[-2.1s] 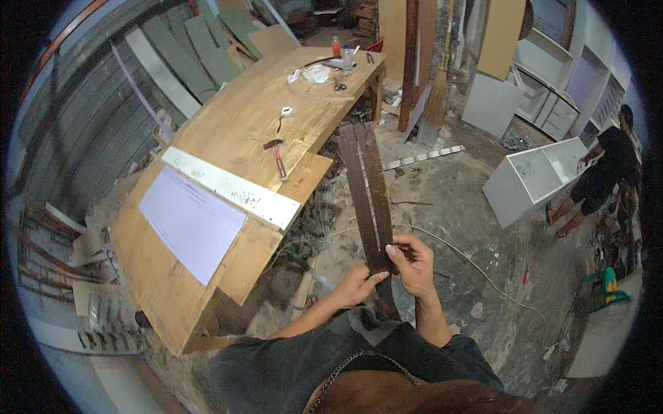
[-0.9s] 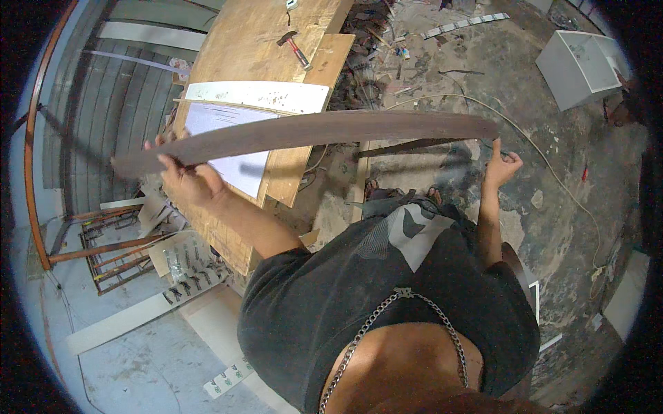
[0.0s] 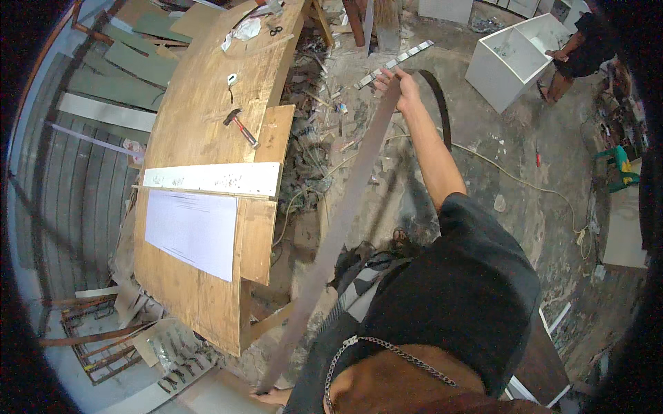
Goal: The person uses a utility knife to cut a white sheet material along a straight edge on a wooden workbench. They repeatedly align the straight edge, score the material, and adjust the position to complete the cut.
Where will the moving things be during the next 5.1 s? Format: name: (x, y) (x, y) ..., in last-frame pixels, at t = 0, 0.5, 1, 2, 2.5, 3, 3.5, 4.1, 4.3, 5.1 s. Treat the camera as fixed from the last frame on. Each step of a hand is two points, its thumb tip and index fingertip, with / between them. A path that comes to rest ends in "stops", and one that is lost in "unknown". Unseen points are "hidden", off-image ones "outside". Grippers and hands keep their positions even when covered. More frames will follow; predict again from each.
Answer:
long dark brown edging strips: (354, 191) (364, 133) (395, 130) (239, 192) (145, 231) (221, 271) (287, 248) (259, 217) (260, 212) (260, 204)
left hand: (276, 331)/(264, 330) (313, 280)/(316, 281) (314, 212)/(319, 211) (84, 269)/(69, 224) unknown
right hand: (392, 66)/(385, 67) outside unknown

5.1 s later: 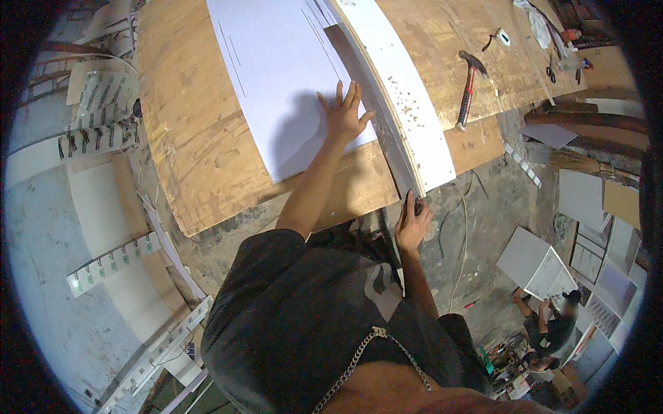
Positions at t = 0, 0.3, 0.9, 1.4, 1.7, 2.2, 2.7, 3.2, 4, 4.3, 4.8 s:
long dark brown edging strips: (396, 160) (393, 156) (391, 147) (389, 147) (388, 142) (383, 135) (383, 132) (381, 129) (381, 124) (378, 118) (373, 103)
left hand: (373, 114)/(358, 87) (371, 112)/(357, 85) (369, 109)/(357, 83) (368, 103)/(350, 78) (364, 97)/(348, 75) unknown
right hand: (406, 211)/(412, 192) (397, 205)/(396, 180) (396, 193)/(392, 169) (393, 196)/(392, 172) (392, 194)/(389, 165) (390, 183)/(386, 155) (388, 179)/(385, 153) (386, 171)/(384, 148) (387, 165)/(384, 141) (381, 156)/(380, 131) (377, 134)/(370, 108)

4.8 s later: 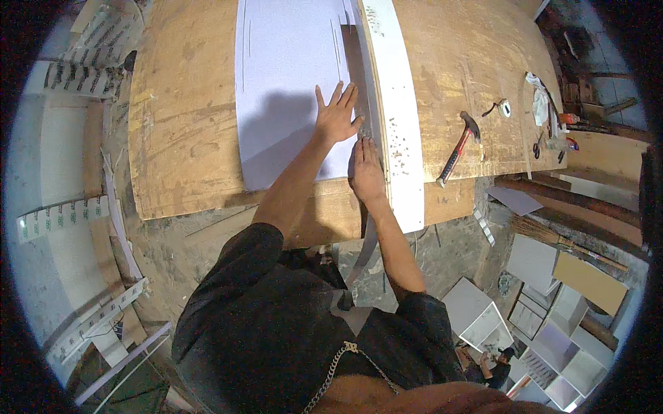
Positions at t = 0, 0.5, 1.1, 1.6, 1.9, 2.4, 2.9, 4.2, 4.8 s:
long dark brown edging strips: (367, 137) (367, 134) (365, 128) (366, 123) (367, 127) (364, 128) stops
right hand: (360, 168)/(363, 141) (361, 162)/(363, 137) (357, 148)/(362, 128) (357, 141)/(361, 120) (360, 154)/(364, 129) (359, 157)/(362, 137) (360, 158)/(362, 134) (360, 174)/(362, 143) (359, 175)/(363, 143)

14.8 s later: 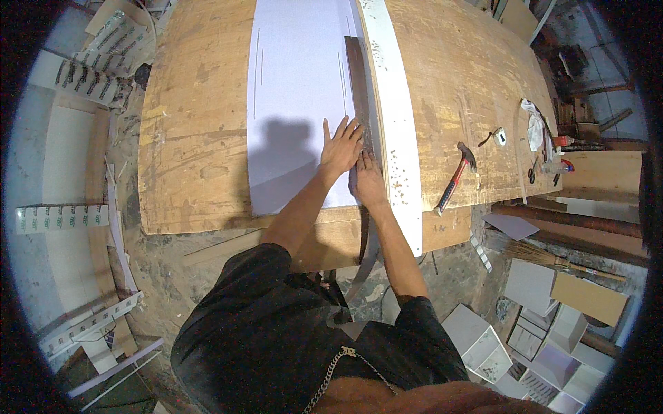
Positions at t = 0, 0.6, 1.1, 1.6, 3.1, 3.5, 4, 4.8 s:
long dark brown edging strips: (367, 148) (367, 145) (367, 145) (368, 146) (359, 162) (360, 169) (361, 185) (370, 173)
claw hammer with red and black handle: (457, 176) (457, 176) (457, 176) (457, 176) (457, 176) (457, 176) (453, 177) (380, 126)
right hand: (357, 177)/(362, 154) (358, 172)/(362, 150) (357, 172)/(362, 150) (357, 174)/(362, 151) (346, 118)/(362, 103) (354, 124)/(368, 113) (430, 202)/(439, 202) (377, 158)/(387, 147)

